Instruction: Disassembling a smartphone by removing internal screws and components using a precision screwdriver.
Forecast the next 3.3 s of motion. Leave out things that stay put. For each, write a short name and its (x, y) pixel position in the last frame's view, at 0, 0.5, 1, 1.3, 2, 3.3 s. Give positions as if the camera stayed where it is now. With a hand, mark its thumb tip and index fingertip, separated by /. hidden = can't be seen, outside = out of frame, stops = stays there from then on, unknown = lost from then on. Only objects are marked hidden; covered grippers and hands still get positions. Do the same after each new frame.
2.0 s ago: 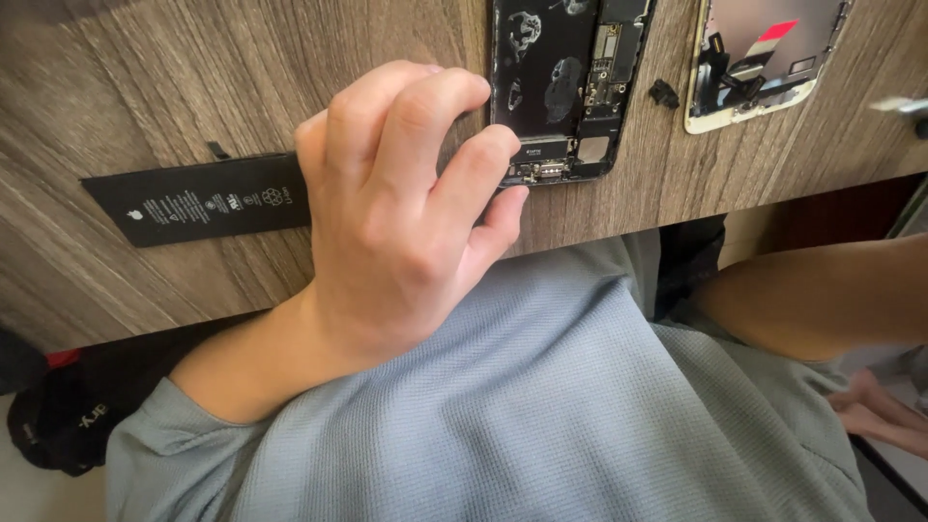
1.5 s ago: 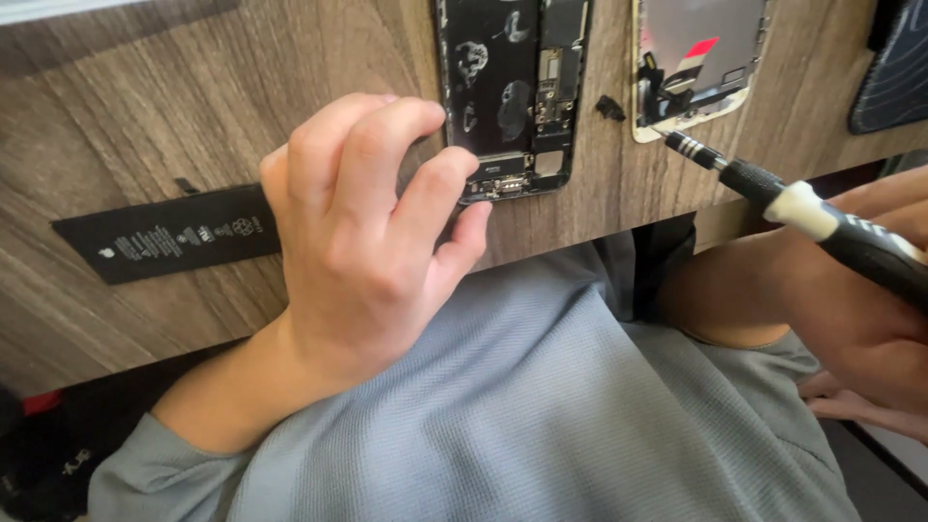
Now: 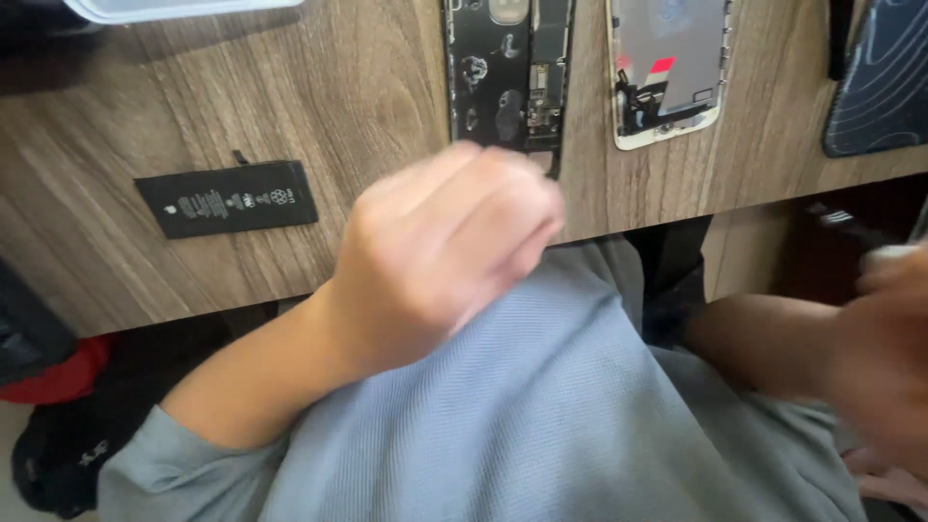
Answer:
black and white precision screwdriver: hidden (588, 311) (554, 241) (546, 243) (545, 259) (580, 231)
small black phone component: hidden (507, 249) hidden hidden hidden (549, 184)
left hand: (547, 207)/(544, 212) (462, 278)/(487, 262) (408, 189)/(407, 192) (449, 203)/(447, 195) (467, 196)/(455, 195) (473, 192)/(473, 190)

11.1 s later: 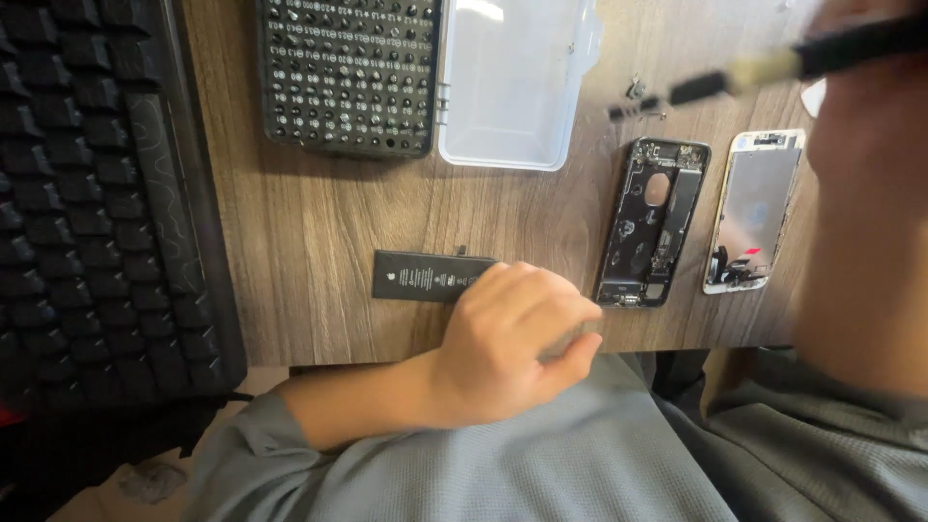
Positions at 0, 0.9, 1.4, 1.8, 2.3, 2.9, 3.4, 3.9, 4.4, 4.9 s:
black and white precision screwdriver: (805, 61) (774, 262) (776, 270) (768, 291) (726, 279) (717, 277) (749, 274) (786, 271) (808, 291) (801, 296)
left hand: (596, 325)/(590, 320) (613, 313)/(618, 303) (607, 312)/(612, 311) (599, 307)/(600, 320) (593, 312)/(570, 331) (593, 310)/(570, 332) (572, 334)/(557, 347) (516, 138)/(518, 171) (643, 295)/(656, 287) (670, 323)/(673, 325)
right hand: (891, 35)/outside (872, 245)/(830, 223) (863, 230)/(834, 237) (875, 254)/(847, 269) (849, 266)/(827, 282) (838, 255)/(817, 271) unknown

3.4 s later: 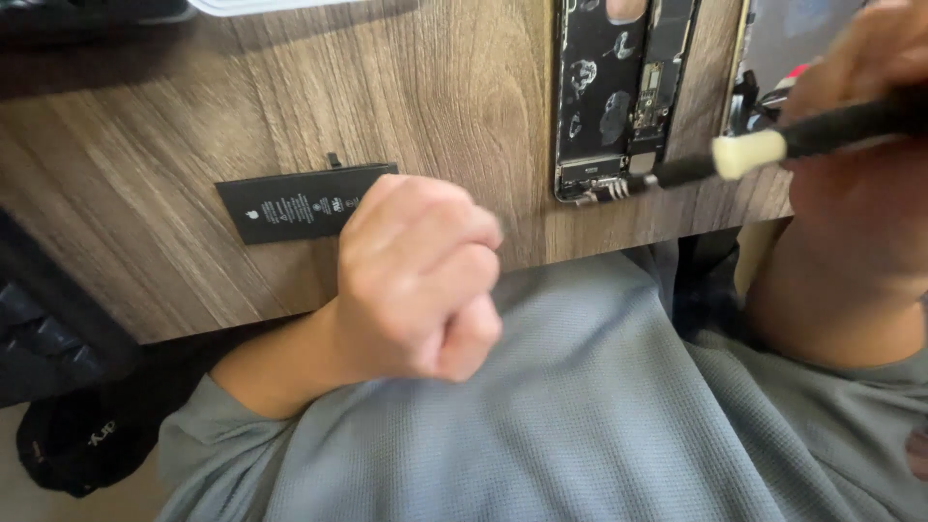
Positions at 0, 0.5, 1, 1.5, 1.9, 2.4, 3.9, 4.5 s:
black and white precision screwdriver: (792, 113) (851, 97) (879, 129) (862, 143) (869, 171) (859, 185) (796, 243) (738, 272)
left hand: (480, 267)/(473, 282) outside/(312, 16) (562, 200)/(578, 184) (611, 236)/(615, 240) (608, 274)/(598, 262) (611, 275)/(602, 265) (526, 175)/(553, 149) (541, 192)/(543, 152)

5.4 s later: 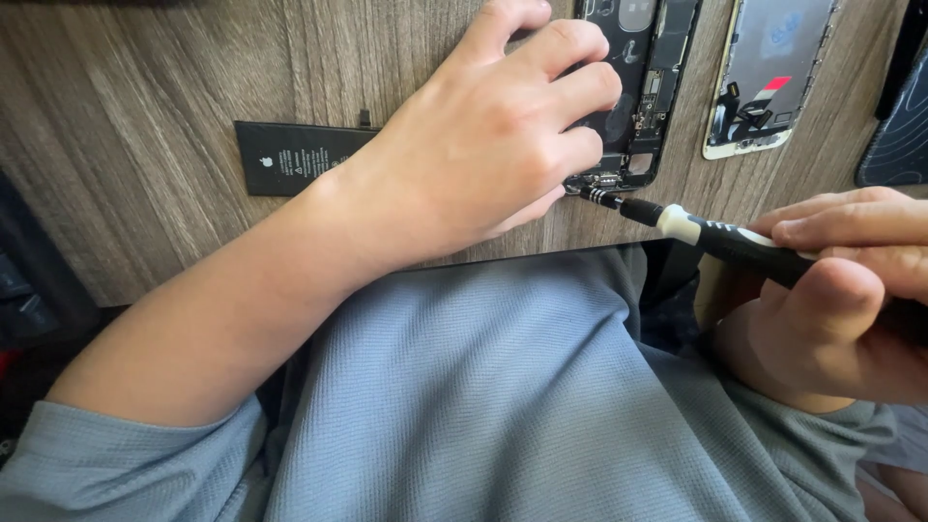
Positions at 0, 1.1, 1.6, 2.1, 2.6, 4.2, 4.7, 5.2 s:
black and white precision screwdriver: (734, 244) (702, 251) (679, 252) (684, 249) (735, 233) hidden hidden (697, 245)
left hand: (558, 172)/(557, 152) (558, 180)/(559, 153) (560, 176)/(558, 152) (560, 160)/(558, 155) (558, 152)/(551, 156) (553, 141)/(543, 142) (555, 138)/(535, 142) (562, 127)/(540, 139)
right hand: (853, 280)/(818, 269) (740, 291)/(745, 276) (683, 306)/(707, 270) (700, 294)/(710, 256) (770, 259)/(795, 221) unknown

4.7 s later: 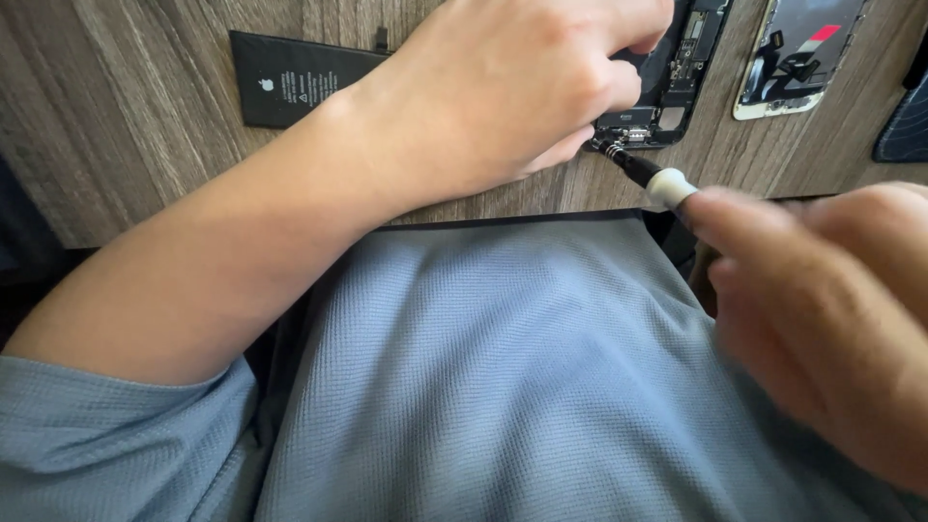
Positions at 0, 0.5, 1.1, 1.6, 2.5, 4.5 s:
black and white precision screwdriver: hidden (737, 213) (737, 193) (723, 201) (738, 204) (783, 195)
left hand: (587, 97)/(566, 100) (596, 84)/(571, 97) (595, 82)/(562, 97) (593, 86)/(568, 99) (588, 96)/(569, 98) (593, 96)/(585, 88)

